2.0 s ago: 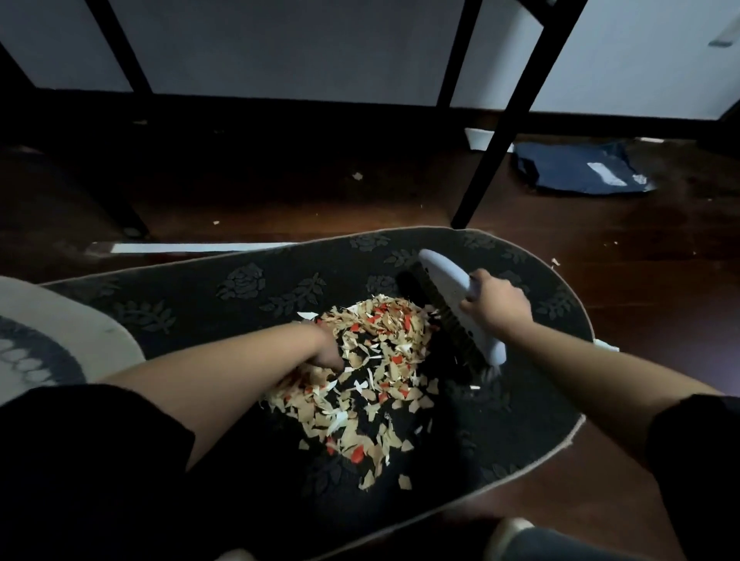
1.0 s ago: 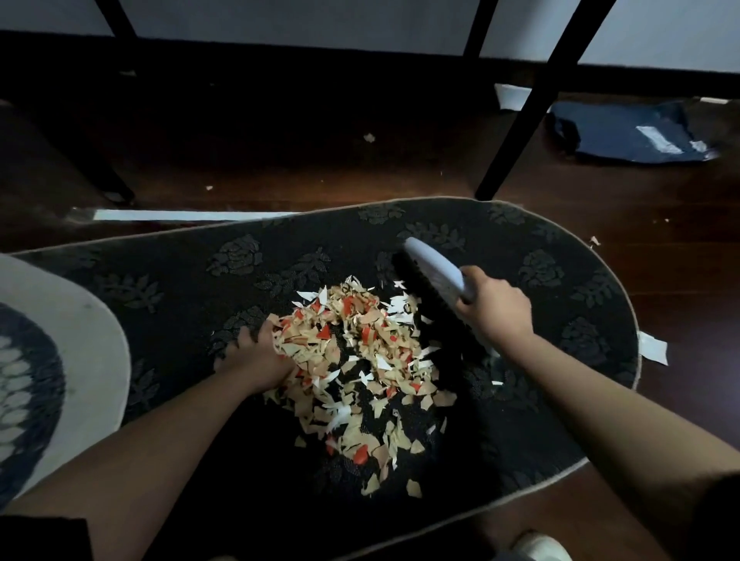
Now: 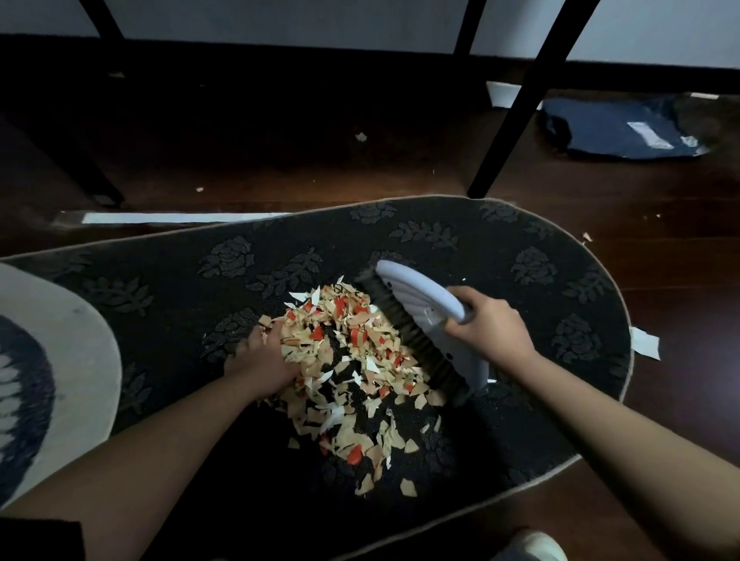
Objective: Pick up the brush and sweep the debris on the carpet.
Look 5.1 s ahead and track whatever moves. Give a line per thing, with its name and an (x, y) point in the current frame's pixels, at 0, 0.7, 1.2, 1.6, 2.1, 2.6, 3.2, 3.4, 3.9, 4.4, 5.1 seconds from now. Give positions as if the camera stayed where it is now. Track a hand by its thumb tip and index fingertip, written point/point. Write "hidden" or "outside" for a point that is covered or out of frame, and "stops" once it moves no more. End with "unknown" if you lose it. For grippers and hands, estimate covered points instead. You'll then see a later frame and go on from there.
pale blue hand brush: (428, 322) (423, 299) (401, 305) (441, 286) (450, 284) (445, 291) (452, 294) (495, 295) (451, 314) (477, 318) (464, 316)
left hand: (303, 361)/(279, 315) (281, 353)/(251, 319) (279, 355)/(244, 334) (279, 355)/(243, 337) (280, 355)/(248, 335) (283, 353)/(252, 332) (282, 355)/(250, 332) (284, 355)/(250, 332) (290, 351)/(255, 325) (293, 351)/(257, 321) (296, 352)/(259, 320)
right hand: (445, 318)/(441, 287) (443, 300)/(435, 268) (414, 307)/(407, 277) (452, 287)/(453, 259) (464, 287)/(462, 255) (462, 292)/(457, 259) (472, 298)/(467, 266) (507, 295)/(512, 272) (467, 314)/(463, 284) (487, 318)/(487, 289) (469, 317)/(465, 290)

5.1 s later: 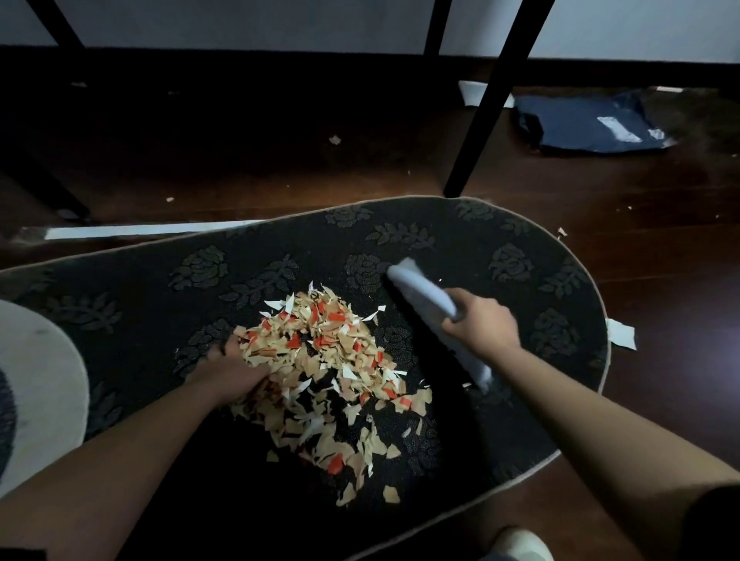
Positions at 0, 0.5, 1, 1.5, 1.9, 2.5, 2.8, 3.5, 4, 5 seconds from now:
pale blue hand brush: (439, 317) (499, 317) (438, 297) (473, 303) (432, 296) (480, 299) (424, 297) (441, 297) (445, 290) (471, 288)
right hand: (445, 317)/(440, 290) (506, 314)/(513, 291) (445, 292)/(444, 266) (487, 304)/(488, 275) (438, 292)/(438, 266) (486, 294)/(493, 277) (430, 294)/(429, 268) (449, 293)/(451, 268) (460, 290)/(458, 260) (478, 284)/(486, 267)

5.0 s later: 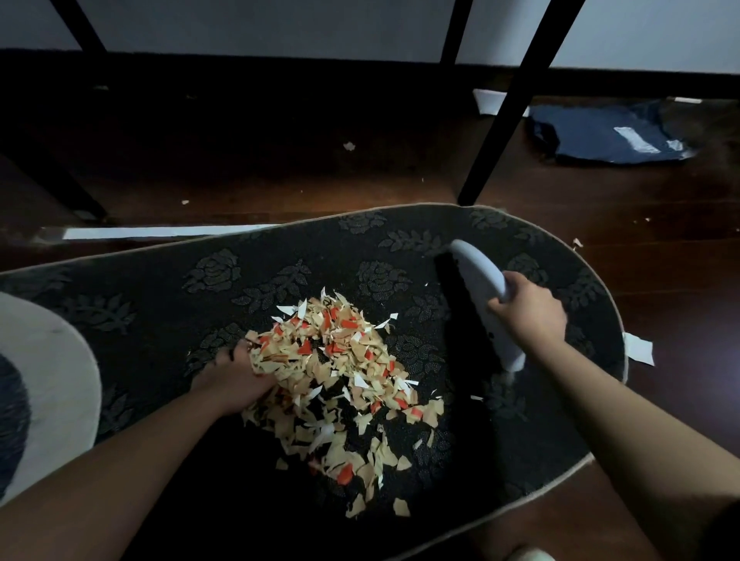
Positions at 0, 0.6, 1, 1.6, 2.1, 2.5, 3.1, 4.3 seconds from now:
pale blue hand brush: (487, 301) (470, 306) (428, 308) (479, 306) (437, 309) (435, 317) (429, 325) (373, 272)
right hand: (494, 297)/(502, 280) (482, 308)/(482, 277) (431, 299)/(432, 273) (487, 303)/(490, 278) (458, 314)/(450, 281) (443, 315)/(439, 288) (437, 324)/(433, 293) (386, 274)/(380, 250)

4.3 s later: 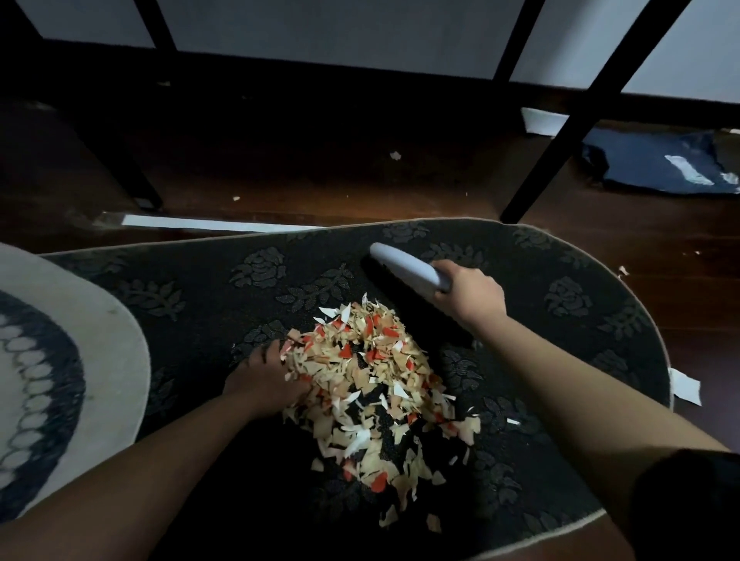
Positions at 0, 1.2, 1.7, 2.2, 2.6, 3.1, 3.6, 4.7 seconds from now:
pale blue hand brush: (422, 283) (418, 286) (416, 298) (429, 292) (413, 296) (404, 304) (422, 306) (450, 299)
right hand: (436, 286)/(431, 262) (449, 290)/(434, 261) (432, 304)/(420, 279) (448, 297)/(439, 270) (449, 304)/(428, 276) (429, 313)/(414, 289) (446, 314)/(432, 289) (486, 317)/(473, 284)

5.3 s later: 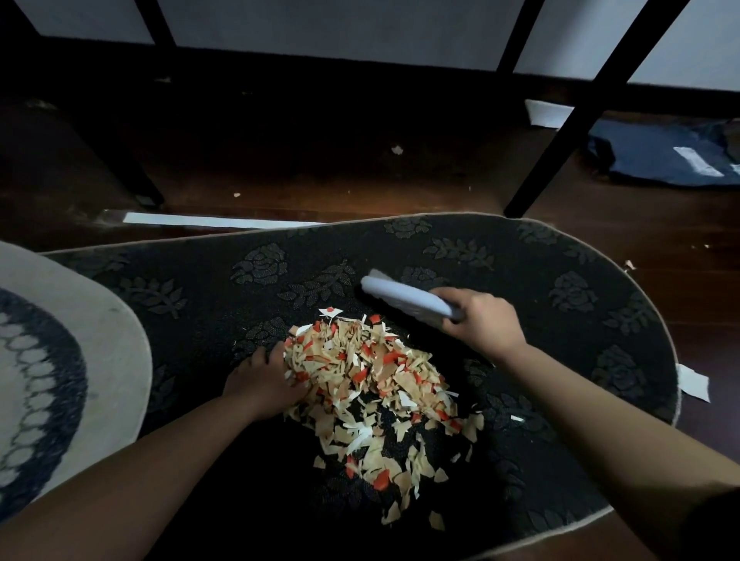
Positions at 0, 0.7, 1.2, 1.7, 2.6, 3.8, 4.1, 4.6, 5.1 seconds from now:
pale blue hand brush: (423, 303) (458, 295) (392, 309) (437, 290) (438, 283) (381, 300) (420, 271) (387, 299) (441, 305)
right hand: (442, 318)/(427, 293) (485, 309)/(471, 279) (421, 322)/(401, 293) (463, 303)/(450, 275) (464, 298)/(452, 269) (417, 312)/(395, 283) (453, 288)/(440, 255) (418, 312)/(398, 282) (467, 321)/(455, 291)

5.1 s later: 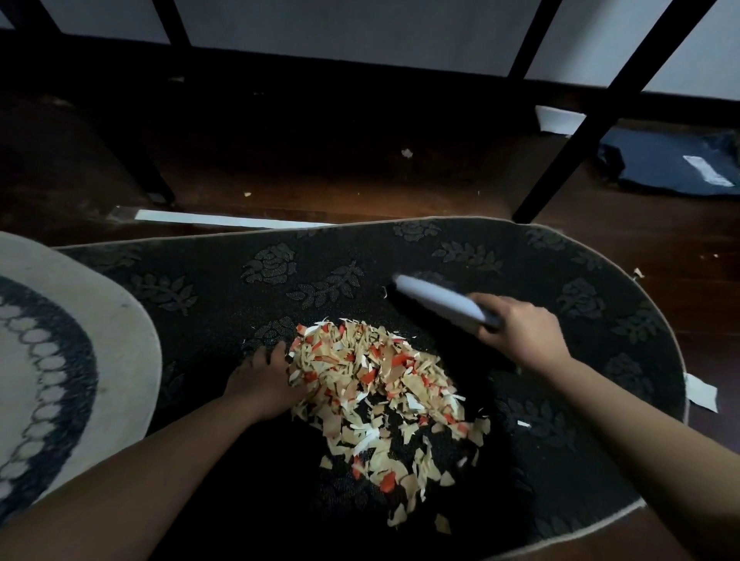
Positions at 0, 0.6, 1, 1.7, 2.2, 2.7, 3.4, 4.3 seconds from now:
pale blue hand brush: (451, 309) (465, 295) (422, 315) (447, 299) (459, 284) (442, 301) (436, 308) (621, 467)
pile of tan, red and white paper scraps: (376, 393) (377, 393) (377, 393) (377, 393) (377, 393) (376, 393) (375, 395) (388, 424)
left hand: (314, 379)/(280, 336) (316, 379)/(283, 334) (316, 378)/(284, 336) (316, 379)/(282, 336) (314, 380)/(281, 336) (315, 380)/(283, 336) (321, 382)/(292, 335) (424, 464)/(401, 383)
right hand: (477, 326)/(465, 295) (497, 315)/(485, 282) (450, 329)/(431, 300) (474, 315)/(459, 286) (495, 305)/(481, 271) (486, 324)/(466, 291) (479, 328)/(458, 295) (638, 472)/(641, 433)

